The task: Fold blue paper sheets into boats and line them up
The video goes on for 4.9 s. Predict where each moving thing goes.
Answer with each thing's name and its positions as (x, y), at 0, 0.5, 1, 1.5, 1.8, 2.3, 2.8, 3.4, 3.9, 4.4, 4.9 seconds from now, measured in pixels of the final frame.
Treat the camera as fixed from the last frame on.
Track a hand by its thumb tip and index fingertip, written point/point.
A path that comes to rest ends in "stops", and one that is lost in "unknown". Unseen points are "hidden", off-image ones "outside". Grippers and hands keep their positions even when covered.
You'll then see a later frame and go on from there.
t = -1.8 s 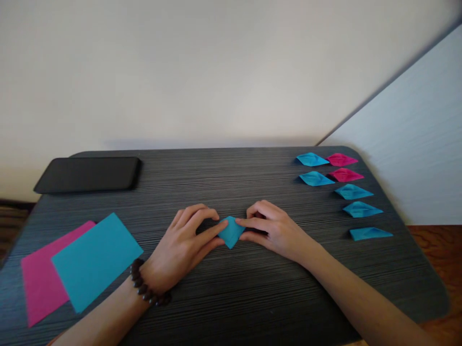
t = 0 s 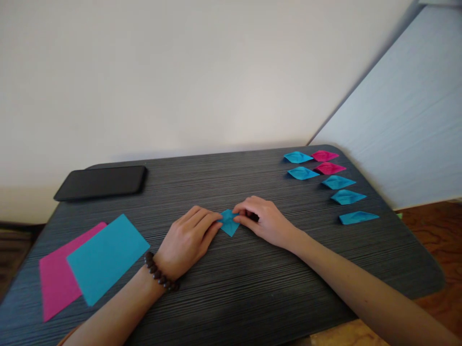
left hand: (219, 226)/(224, 221) (220, 219)/(220, 216) (219, 222)/(226, 213) (218, 221)/(227, 208) (219, 220)/(228, 208) (218, 220)/(227, 208) (218, 220)/(228, 209) (223, 231)/(227, 210) (219, 222)/(226, 214) (222, 223)/(225, 217) (220, 223)/(224, 218)
right hand: (236, 220)/(235, 218) (234, 215)/(232, 209) (237, 212)/(235, 208) (237, 212)/(236, 211) (238, 212)/(238, 212) (235, 215)/(237, 212) (238, 216)/(234, 210) (248, 216)/(235, 210) (236, 220)/(229, 219) (234, 221)/(233, 219) (236, 219)/(230, 216)

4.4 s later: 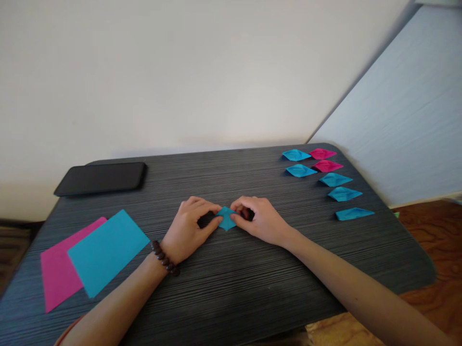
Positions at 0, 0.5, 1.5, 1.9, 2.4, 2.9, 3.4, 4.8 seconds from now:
left hand: (221, 218)/(224, 213) (219, 218)/(222, 214) (216, 228)/(223, 221) (215, 231)/(224, 222) (226, 223)/(220, 223) (227, 224)/(225, 218) (224, 219)/(227, 217) (227, 226)/(227, 230)
right hand: (232, 217)/(231, 214) (235, 215)/(228, 212) (238, 222)/(228, 220) (241, 221)/(235, 220) (242, 219)/(236, 220) (233, 219)/(231, 210) (232, 218)/(235, 218) (232, 225)/(235, 231)

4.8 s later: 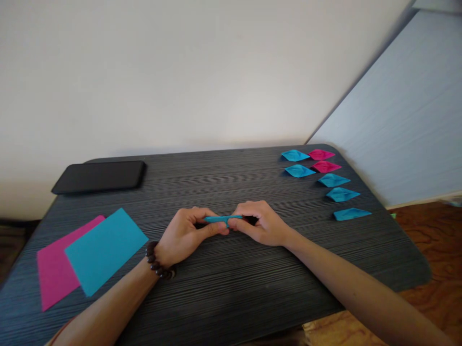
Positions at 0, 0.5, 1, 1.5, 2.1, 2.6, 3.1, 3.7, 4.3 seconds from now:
left hand: (226, 225)/(226, 230) (214, 209)/(222, 226) (221, 218)/(223, 214) (219, 212)/(221, 211) (225, 225)/(225, 221) (226, 222)/(227, 228) (228, 227)/(228, 225) (221, 208)/(225, 218) (221, 213)/(225, 207)
right hand: (231, 224)/(234, 231) (236, 213)/(242, 228) (235, 216)/(250, 227) (239, 217)/(245, 228) (232, 226)/(239, 229) (233, 224)/(241, 234) (233, 223)/(239, 233) (235, 219)/(239, 227) (220, 240)/(231, 233)

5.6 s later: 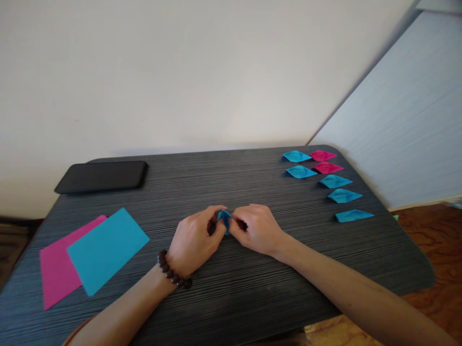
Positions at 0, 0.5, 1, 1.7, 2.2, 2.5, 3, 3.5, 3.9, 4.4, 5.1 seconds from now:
folded blue paper boat: (224, 221) (225, 220) (224, 222) (224, 220) (224, 222) (223, 223) (223, 222) (223, 222) (224, 216) (221, 212) (220, 214)
left hand: (222, 220)/(225, 209) (219, 219)/(224, 210) (222, 220)/(225, 213) (220, 219)/(224, 210) (222, 222)/(222, 219) (219, 222)/(222, 216) (219, 220)/(223, 210) (221, 221)/(224, 209) (224, 217)/(225, 205) (216, 211)/(222, 202) (223, 222)/(224, 209)
right hand: (230, 221)/(238, 229) (232, 218)/(240, 226) (231, 220)/(240, 230) (229, 220)/(239, 230) (230, 224)/(238, 233) (229, 225)/(238, 234) (229, 224)/(237, 233) (230, 220)/(239, 229) (230, 218)/(229, 209) (234, 216)/(223, 210) (231, 219)/(226, 207)

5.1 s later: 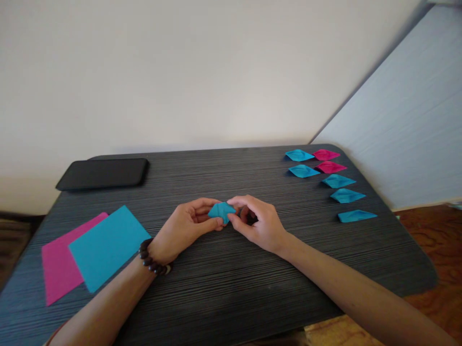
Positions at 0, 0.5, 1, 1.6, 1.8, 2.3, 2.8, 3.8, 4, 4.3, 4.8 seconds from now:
folded blue paper boat: (222, 212) (224, 220) (224, 220) (226, 226) (226, 223) (227, 224) (227, 218) (224, 201) (225, 202) (226, 205) (225, 208)
left hand: (224, 220)/(226, 208) (230, 224)/(230, 222) (231, 230)/(230, 222) (227, 222)/(231, 218) (227, 217)/(230, 214) (228, 217)/(231, 213) (223, 210)/(224, 207) (203, 194)/(207, 198) (213, 205)/(212, 197) (223, 218)/(222, 213) (221, 219)/(223, 215)
right hand: (232, 218)/(228, 206) (232, 218)/(233, 221) (232, 217)/(234, 220) (232, 222)/(232, 224) (232, 219)/(232, 221) (232, 219)/(232, 219) (235, 212)/(234, 213) (245, 200)/(243, 199) (245, 199)/(244, 198) (243, 202)/(241, 200) (234, 218)/(230, 215)

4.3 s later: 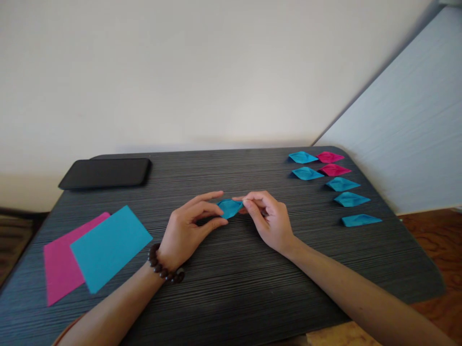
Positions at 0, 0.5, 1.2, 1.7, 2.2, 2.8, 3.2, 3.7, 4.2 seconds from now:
left hand: (225, 221)/(224, 216) (224, 221)/(226, 217) (223, 217)/(223, 215) (224, 216)/(220, 215) (222, 213)/(221, 213) (217, 216)/(224, 215) (214, 224)/(229, 222) (216, 227)/(229, 224) (207, 229)/(223, 223)
right hand: (247, 205)/(244, 203) (237, 221)/(233, 218) (237, 217)/(235, 216) (238, 214)/(240, 212) (239, 214)/(236, 211) (241, 212)/(234, 210) (243, 226)/(233, 223) (245, 225)/(231, 222) (249, 218)/(240, 220)

